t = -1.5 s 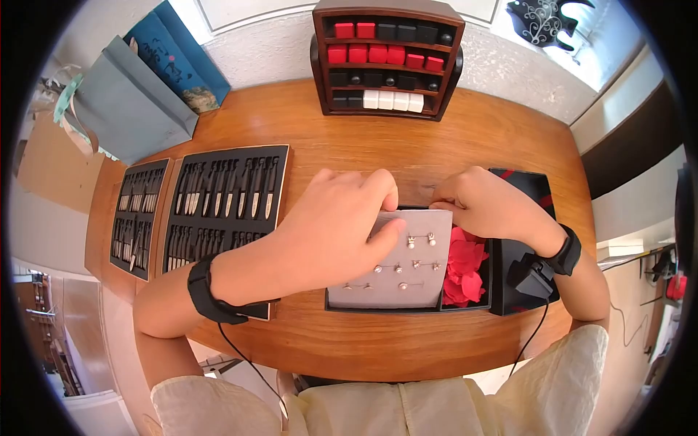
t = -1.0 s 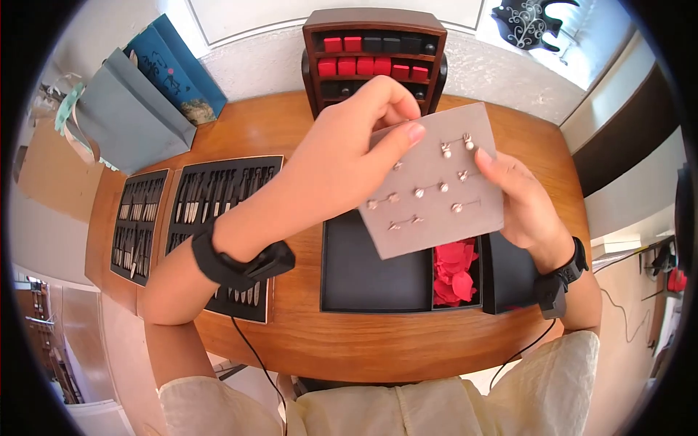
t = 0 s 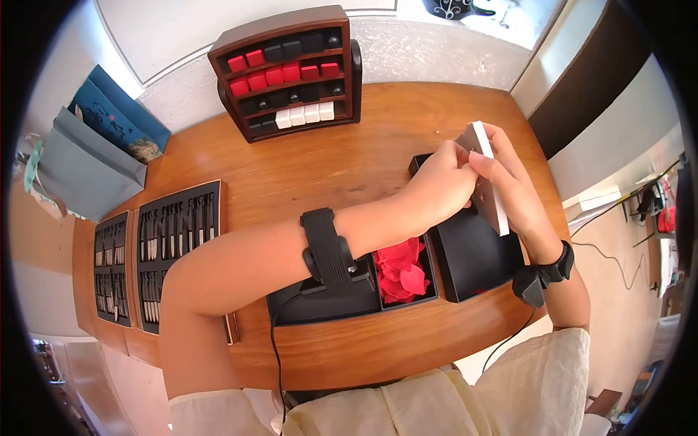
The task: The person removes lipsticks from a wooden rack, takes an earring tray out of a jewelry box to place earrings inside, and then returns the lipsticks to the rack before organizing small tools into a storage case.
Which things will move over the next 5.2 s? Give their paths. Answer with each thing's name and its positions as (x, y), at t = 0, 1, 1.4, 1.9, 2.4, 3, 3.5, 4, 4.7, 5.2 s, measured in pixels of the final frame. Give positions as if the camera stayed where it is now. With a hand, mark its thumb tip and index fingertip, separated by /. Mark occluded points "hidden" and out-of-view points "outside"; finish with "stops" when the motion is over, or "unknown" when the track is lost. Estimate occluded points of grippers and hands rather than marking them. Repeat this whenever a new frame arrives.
gray earring display pad: (484, 178) (481, 181) (485, 178) (483, 174) (490, 175) (510, 174) (505, 174) (501, 175) (499, 178) (503, 181)
small rose-gold stud earring: hidden (439, 127) (439, 127) (439, 127) (439, 127) (439, 127) (441, 128) (457, 129) (468, 177) (458, 179)
left hand: (483, 157)/(473, 164) (476, 183)/(471, 183) (484, 163)/(478, 182) (474, 172)/(473, 181) (477, 195)/(470, 188) (460, 188)/(465, 179) (437, 129)/(439, 120) (453, 127)/(447, 131) (460, 167)/(465, 167) (459, 172)/(458, 179)
right hand: (476, 151)/(469, 126) (477, 146)/(460, 140) (486, 140)/(465, 138) (484, 134)/(457, 134) (501, 130)/(466, 134) (528, 133)/(490, 138) (523, 134)/(481, 145) (519, 135)/(477, 145) (515, 132)/(475, 143) (523, 137)/(479, 147)

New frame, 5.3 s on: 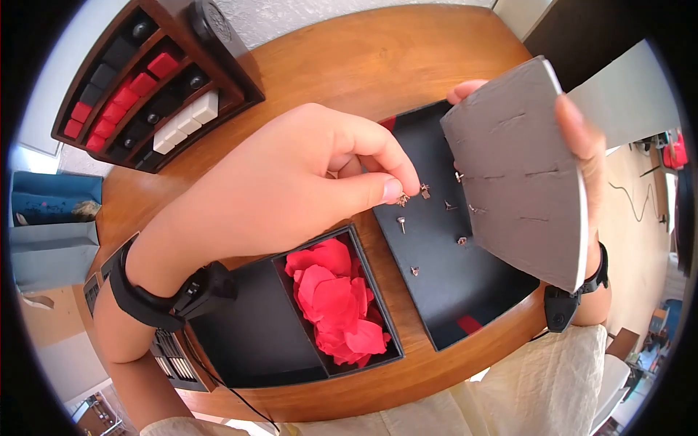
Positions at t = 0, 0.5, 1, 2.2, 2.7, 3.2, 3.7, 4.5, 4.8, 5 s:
gray earring display pad: (517, 174) (541, 162) (529, 158) (543, 148) (547, 139) (547, 133) (508, 157) (523, 129) (503, 135) (485, 138)
pearl stud earring: (459, 175) (475, 165) (451, 172) hidden (379, 147) (397, 151) stops
left hand: (403, 190)/(409, 195) (372, 152)/(379, 142) (426, 181)/(433, 158) (440, 200)/(445, 189) (346, 129)/(358, 124) (292, 171)/(332, 159) (221, 226)/(229, 205) (213, 241)/(217, 219) (222, 242)/(225, 220) (224, 243)/(227, 221)
right hand: (569, 88)/(468, 97) (624, 87)/(500, 68) (591, 68)/(478, 62) (615, 100)/(513, 61) (624, 108)/(513, 52) (607, 77)/(518, 40) (541, 128)/(509, 63) (563, 90)/(505, 6) (524, 78)/(472, 4) (506, 92)/(454, 25)

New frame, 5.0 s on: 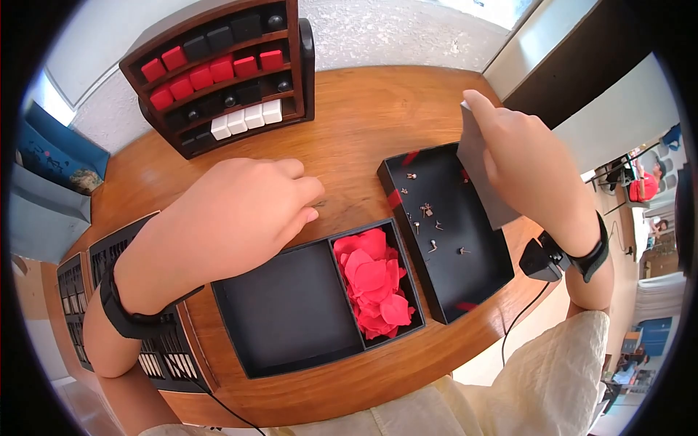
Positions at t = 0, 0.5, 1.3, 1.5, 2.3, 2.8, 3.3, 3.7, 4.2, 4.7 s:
gray earring display pad: (480, 166) (475, 165) (434, 207) stops
white square lipstick: (219, 128) (219, 128) (219, 128) (219, 128) (219, 125) (218, 123) (219, 125) (218, 147) (232, 174) (248, 216)
white square lipstick: (236, 122) (236, 122) (236, 122) (236, 122) (239, 119) (241, 117) (243, 117) (245, 135) (252, 160) (229, 169)
white square lipstick: (254, 117) (254, 117) (254, 117) (254, 117) hidden hidden hidden (255, 126) (257, 153) (244, 167)
white square lipstick: (272, 111) (272, 111) (272, 111) (272, 111) hidden hidden hidden (274, 117) (275, 143) hidden
black square lipstick: (190, 142) (190, 142) (190, 142) hidden hidden hidden hidden (179, 156) (184, 175) (184, 175)
black square lipstick: (204, 135) (204, 135) (204, 135) (204, 135) hidden hidden hidden (189, 152) (204, 177) (214, 207)
left hand: (300, 216)/(299, 201) (295, 214)/(295, 202) (176, 181)/(178, 167) (195, 183)/(208, 149) (206, 147)/(209, 132) (209, 150)/(214, 133) (208, 151)/(214, 132) (213, 186)/(226, 170) (226, 209)/(228, 204) (214, 234)/(229, 236)
right hand: (495, 139)/(472, 99) (494, 141)/(475, 94) (405, 183)/(391, 145) (303, 166)/(285, 140) (286, 125)/(273, 119) (270, 125)/(261, 121) (273, 125)/(261, 118) (286, 151)/(269, 142) (285, 178)/(264, 175) (239, 177)/(226, 155)

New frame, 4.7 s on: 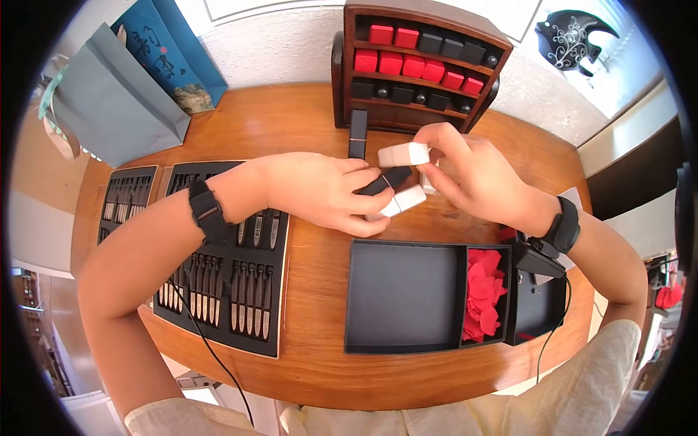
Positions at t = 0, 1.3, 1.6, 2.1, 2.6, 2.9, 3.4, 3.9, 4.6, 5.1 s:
white square lipstick: (399, 203) (400, 224) stops
white square lipstick: (404, 155) (385, 184) stops
black square lipstick: (384, 182) (395, 204) stops
red square lipstick: (382, 34) (384, 62) (397, 164) (394, 157) (388, 158) stops
red square lipstick: (407, 37) (411, 76) (408, 181) (421, 184) stops
black square lipstick: (453, 48) hidden (455, 48) (448, 146) (452, 169) (450, 172) (444, 206) stops
red lipstick with silver band: (365, 60) (365, 60) (365, 60) (365, 60) (368, 62) (369, 63) hidden hidden (371, 66) (372, 95)
red square lipstick: (453, 80) (453, 80) (453, 80) (453, 80) (453, 80) (453, 80) (457, 86) (464, 94) (469, 186) (465, 208)
left hand: (354, 206)/(376, 214) (362, 118)/(392, 96) (361, 186)/(392, 174) (362, 179)/(382, 160) (355, 85)/(380, 56) (370, 81)/(388, 57) (384, 78)/(391, 56) (376, 82)/(388, 59) (371, 81)/(386, 63) (373, 80)/(399, 56)
right hand: (422, 167)/(423, 144) (456, 62)/(447, 32) (463, 67)/(455, 39) (472, 169)/(467, 144) (468, 200)/(467, 184) (471, 196)/(464, 175) (467, 99)/(458, 73) (482, 131)/(473, 104) (490, 169)/(488, 165) (481, 117)/(486, 93)

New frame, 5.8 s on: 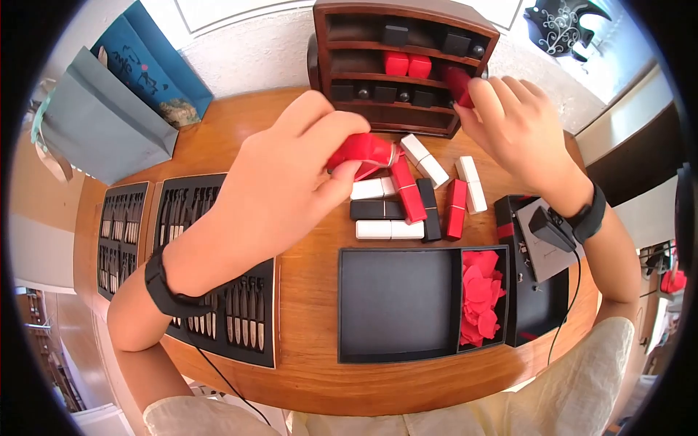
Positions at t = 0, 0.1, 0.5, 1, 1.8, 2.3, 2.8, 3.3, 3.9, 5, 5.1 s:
red lipstick with silver band: (349, 159) (329, 174) (316, 219) (313, 224) stops
red lipstick with silver band: (369, 150) (351, 165) (331, 190) (328, 204) stops
red square lipstick: (459, 86) (457, 96) (437, 164) (441, 176) (447, 183) stops
black bullet-shaped lipstick: (404, 96) (404, 96) (404, 96) (404, 96) hidden hidden hidden hidden hidden (392, 165) (389, 166)
black patterned lipstick: (423, 98) (423, 98) (423, 98) (423, 98) (428, 103) (432, 106) (437, 109) (448, 137) (433, 169) (429, 173) (429, 173)
left hand: (340, 160)/(364, 126) (327, 175)/(341, 144) (318, 181)/(317, 175) (351, 137)/(370, 108) (370, 133)/(411, 93) (373, 122)/(405, 91) (387, 116)/(412, 95) (381, 108)/(407, 86) (398, 115)/(422, 104) (377, 205)/(396, 194) (372, 209)/(389, 192)
right hand: (465, 104)/(479, 100) (466, 123)/(484, 118) (451, 162)/(472, 153) (468, 164)/(481, 169) (448, 133)/(434, 95) (443, 121)/(448, 108) (450, 115)/(447, 100) (466, 158)/(464, 132) (442, 186)/(450, 160) (473, 123)/(450, 90) (474, 126)/(452, 92)

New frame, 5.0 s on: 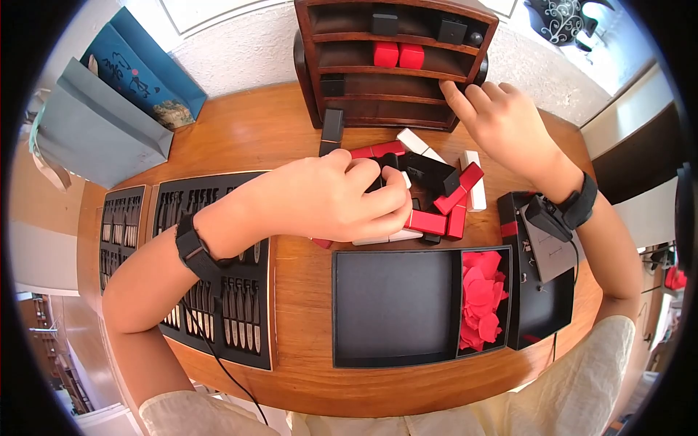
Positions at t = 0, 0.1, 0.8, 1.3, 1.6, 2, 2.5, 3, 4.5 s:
red lipstick with silver band: (385, 53) (385, 53) (391, 55) (391, 67) (413, 117) (434, 187) (391, 192) (376, 199) (376, 199)
red lipstick with silver band: (411, 57) (411, 57) (413, 56) (413, 71) (430, 105) (433, 156) (449, 192) stops
black bullet-shaped lipstick: (388, 161) (386, 162) (381, 149) stops
left hand: (373, 204)/(392, 193) (368, 209)/(385, 191) (362, 92)/(426, 57) (357, 87)/(420, 73) (378, 119)/(438, 126) (398, 170)/(446, 189) (341, 201)/(352, 184) (457, 295)/(465, 284) (459, 315)/(476, 290)
right hand: (473, 116)/(448, 81) (475, 119)/(450, 83) (453, 185)/(451, 171) (441, 164)/(447, 152) (439, 183)/(442, 181) (484, 160)/(453, 145) (470, 176)/(446, 168) (497, 196)/(486, 172) (494, 250)/(495, 242)

